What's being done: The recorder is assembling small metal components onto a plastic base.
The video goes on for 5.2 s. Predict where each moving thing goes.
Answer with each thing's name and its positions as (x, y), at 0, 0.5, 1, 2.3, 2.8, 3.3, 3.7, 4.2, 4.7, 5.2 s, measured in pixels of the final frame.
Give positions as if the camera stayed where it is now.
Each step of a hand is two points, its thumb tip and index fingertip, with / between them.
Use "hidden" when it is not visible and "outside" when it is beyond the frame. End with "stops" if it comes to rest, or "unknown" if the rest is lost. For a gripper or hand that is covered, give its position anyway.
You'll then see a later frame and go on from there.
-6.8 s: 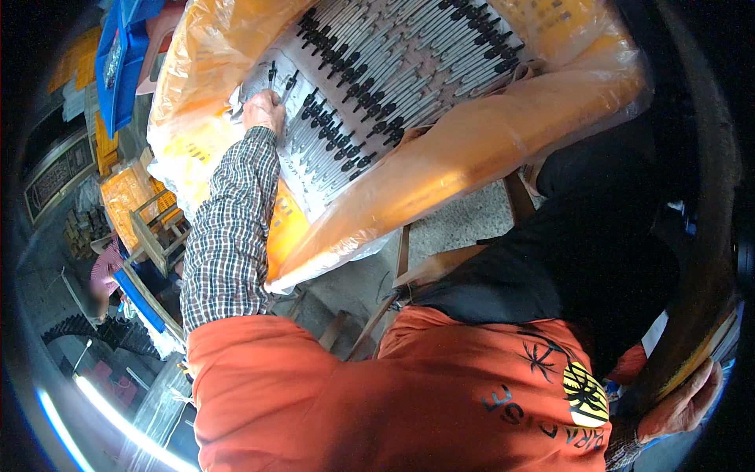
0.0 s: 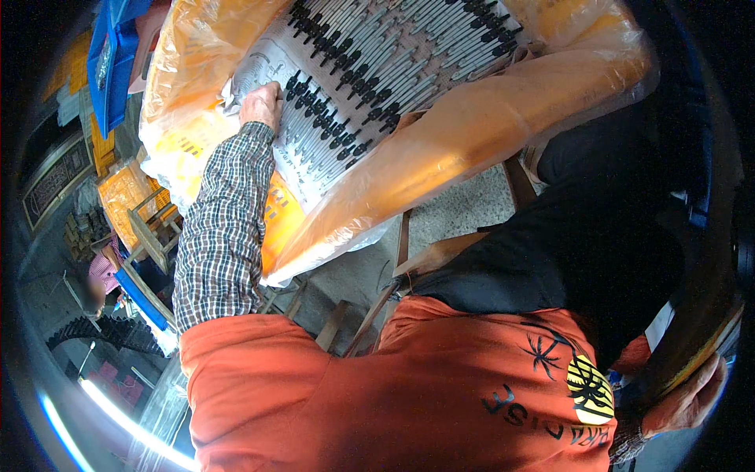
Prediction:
orange plastic-lined crate: (380, 100) (380, 100) (380, 100) (340, 79) (343, 71) (361, 84) stops
assembled metal compass with black head: hidden (280, 87) hidden hidden hidden hidden (291, 82) (286, 81) (292, 81) (296, 79)
left hand: (272, 98)/(271, 93) (279, 91)/(283, 79) (270, 91)/(272, 80) (419, 192)/(433, 174) (426, 169)/(447, 155) (272, 76)/(284, 63) (281, 82)/(298, 68) (278, 85)/(292, 71) (281, 91)/(293, 84) (284, 92)/(296, 85)

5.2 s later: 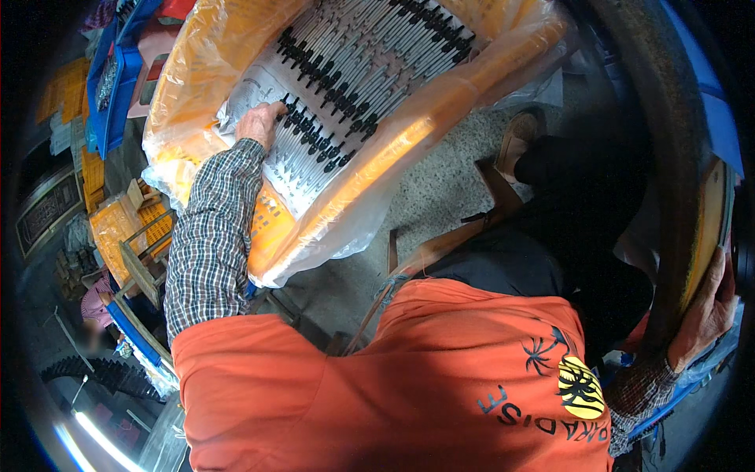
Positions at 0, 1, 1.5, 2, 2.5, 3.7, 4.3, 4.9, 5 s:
left hand: (271, 117)/(282, 110) (283, 128)/(294, 123) (277, 122)/(288, 115) (271, 112)/(281, 105) (282, 111)/(286, 105) (285, 151)/(286, 150) (286, 156)/(285, 158) stops
right hand: (717, 261)/(723, 250) (716, 261)/(724, 252) (716, 262)/(722, 251) (709, 274)/(720, 253) (718, 255)/(724, 243) (718, 255)/(713, 253) (717, 259)/(714, 256) (716, 253)/(714, 253) (714, 250)/(712, 253)

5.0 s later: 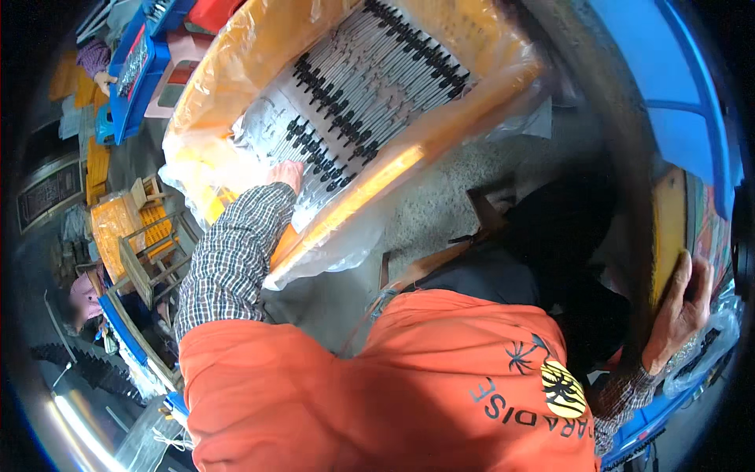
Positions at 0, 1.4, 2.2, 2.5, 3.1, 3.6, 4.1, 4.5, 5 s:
right hand: (685, 259)/(684, 263) (649, 332)/(653, 343) (652, 336)/(656, 346) (657, 331)/(661, 342) (649, 336)/(653, 343) (654, 383)/(653, 394) (646, 400)/(651, 397) (651, 386)/(655, 383) (650, 398)/(659, 394)

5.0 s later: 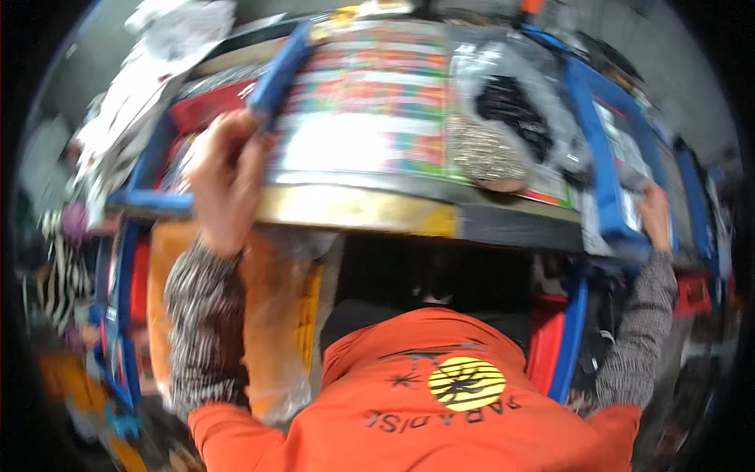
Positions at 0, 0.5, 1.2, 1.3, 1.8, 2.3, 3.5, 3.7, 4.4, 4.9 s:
pointed metal compass leg: (267, 120) (385, 174) (462, 227) (459, 229) (453, 248) (454, 252) (450, 251) (449, 248) (467, 241) (445, 229)
silver metal compass leg: hidden (641, 206) (563, 231) (541, 238) (482, 251) (461, 254) (456, 253) (456, 249) (472, 242) (447, 234)
left hand: (251, 136)/(252, 116) (390, 177)/(388, 170) (463, 224)/(464, 217) (462, 223)/(461, 221) (455, 245)/(456, 238) (452, 258)/(456, 251) (448, 258)/(453, 252) (449, 256)/(452, 251) (459, 258)/(457, 244) (439, 238)/(437, 231)
right hand: (642, 201)/(642, 185) (636, 207)/(640, 212) (555, 222)/(555, 228) (532, 231)/(534, 233) (472, 266)/(469, 237) (452, 273)/(459, 231) (446, 277)/(450, 230) (446, 275)/(449, 226) (469, 243)/(471, 234) (544, 150)/(547, 145)

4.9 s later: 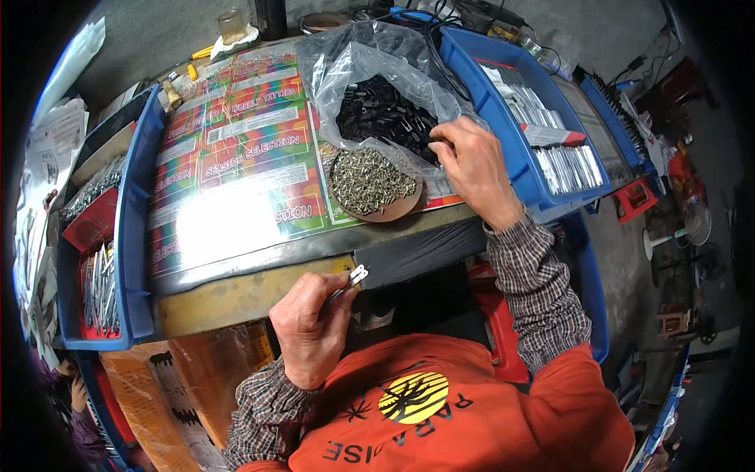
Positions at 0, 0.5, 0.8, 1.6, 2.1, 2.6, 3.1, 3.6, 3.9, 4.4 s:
pointed metal compass leg: (349, 278) (348, 271) (348, 272) (351, 289) (368, 308) (360, 331) hidden hidden hidden hidden
silver metal compass leg: (353, 283) (352, 276) (352, 277) (355, 293) (371, 311) (363, 334) hidden hidden hidden hidden
black plastic compass head: hidden hidden (430, 139) (434, 186) (400, 284) (385, 312) (384, 331) (390, 336) stops
left hand: (347, 290)/(341, 285) (341, 285)/(339, 280) (340, 287)/(339, 282) (350, 302)/(347, 293) (365, 319)/(363, 306) (368, 332)/(367, 321) (373, 344)/(371, 334) (379, 350)/(374, 342) stops
right hand: (437, 144)/(438, 135) (423, 140)/(436, 136) (425, 141)/(433, 130) (427, 199)/(422, 180) (402, 291)/(395, 273) (391, 309)/(381, 302) (387, 330)/(380, 326) (394, 343)/(386, 329) (394, 343)/(387, 332) (394, 343)/(391, 333)

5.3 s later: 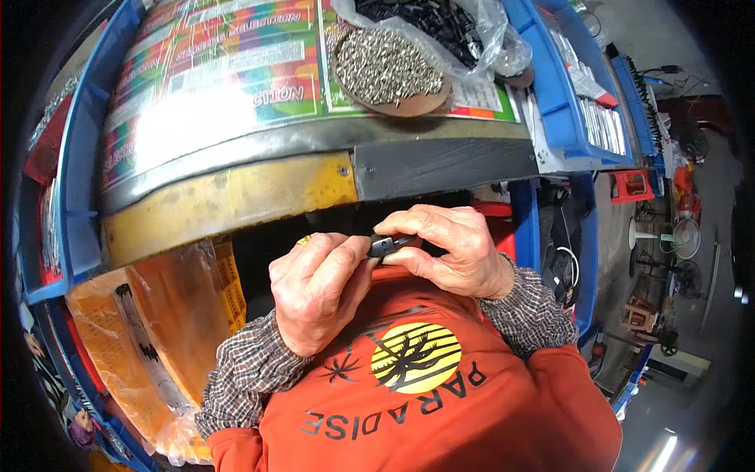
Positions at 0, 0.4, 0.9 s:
black plastic compass head: (389, 245) (360, 224) (352, 224)
left hand: (362, 260)/(364, 245) (334, 245)/(333, 227) (328, 239)/(325, 225)
right hand: (392, 255)/(386, 227) (423, 129)/(426, 102) (398, 122)/(410, 100)

